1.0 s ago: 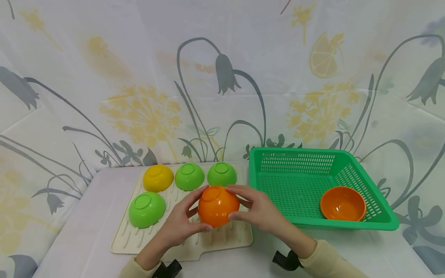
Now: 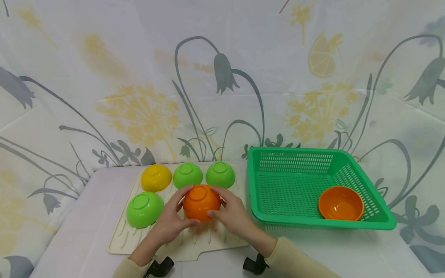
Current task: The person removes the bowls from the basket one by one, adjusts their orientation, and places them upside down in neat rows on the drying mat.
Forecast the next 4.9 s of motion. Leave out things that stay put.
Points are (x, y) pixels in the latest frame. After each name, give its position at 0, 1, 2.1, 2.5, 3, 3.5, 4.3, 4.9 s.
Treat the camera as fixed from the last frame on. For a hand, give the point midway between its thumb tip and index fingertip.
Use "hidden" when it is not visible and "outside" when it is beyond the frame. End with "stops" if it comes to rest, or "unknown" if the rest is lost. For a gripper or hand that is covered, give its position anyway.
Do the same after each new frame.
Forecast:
orange plastic bowl: (202, 203) (189, 204) (185, 207) stops
left hand: (200, 202) (188, 203) stops
right hand: (211, 198) (197, 199) (198, 201) (205, 191) (230, 176) (284, 159) (324, 176) (336, 187)

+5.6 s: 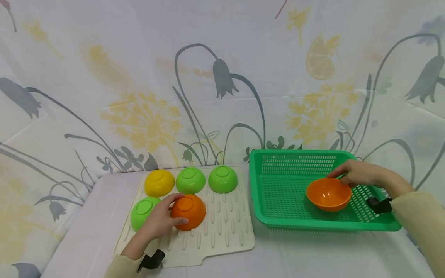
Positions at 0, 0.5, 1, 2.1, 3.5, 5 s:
orange plastic bowl: (329, 195) (321, 189) (314, 184) (282, 192) (223, 205) (224, 206)
left hand: (188, 207) (188, 206) (188, 206) (189, 202) (214, 204) (215, 207)
right hand: (335, 182) (328, 175) (323, 171) (292, 179) (240, 194) (241, 193)

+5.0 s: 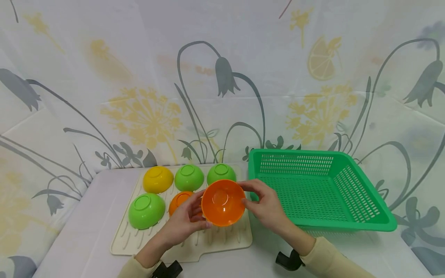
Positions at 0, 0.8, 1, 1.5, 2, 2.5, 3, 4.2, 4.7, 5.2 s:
orange plastic bowl: (223, 203) (223, 200) (223, 199) (227, 204) (228, 207) (228, 209) (226, 212) (214, 204) (217, 207) (219, 208)
left hand: (214, 204) (212, 202) (213, 203) (218, 211) (219, 214) (214, 206) (217, 211) (213, 203) (217, 204) (221, 205)
right hand: (240, 192) (241, 194) (241, 195) (241, 196) (240, 198) (239, 203) (237, 207) (222, 202) (226, 204) (230, 205)

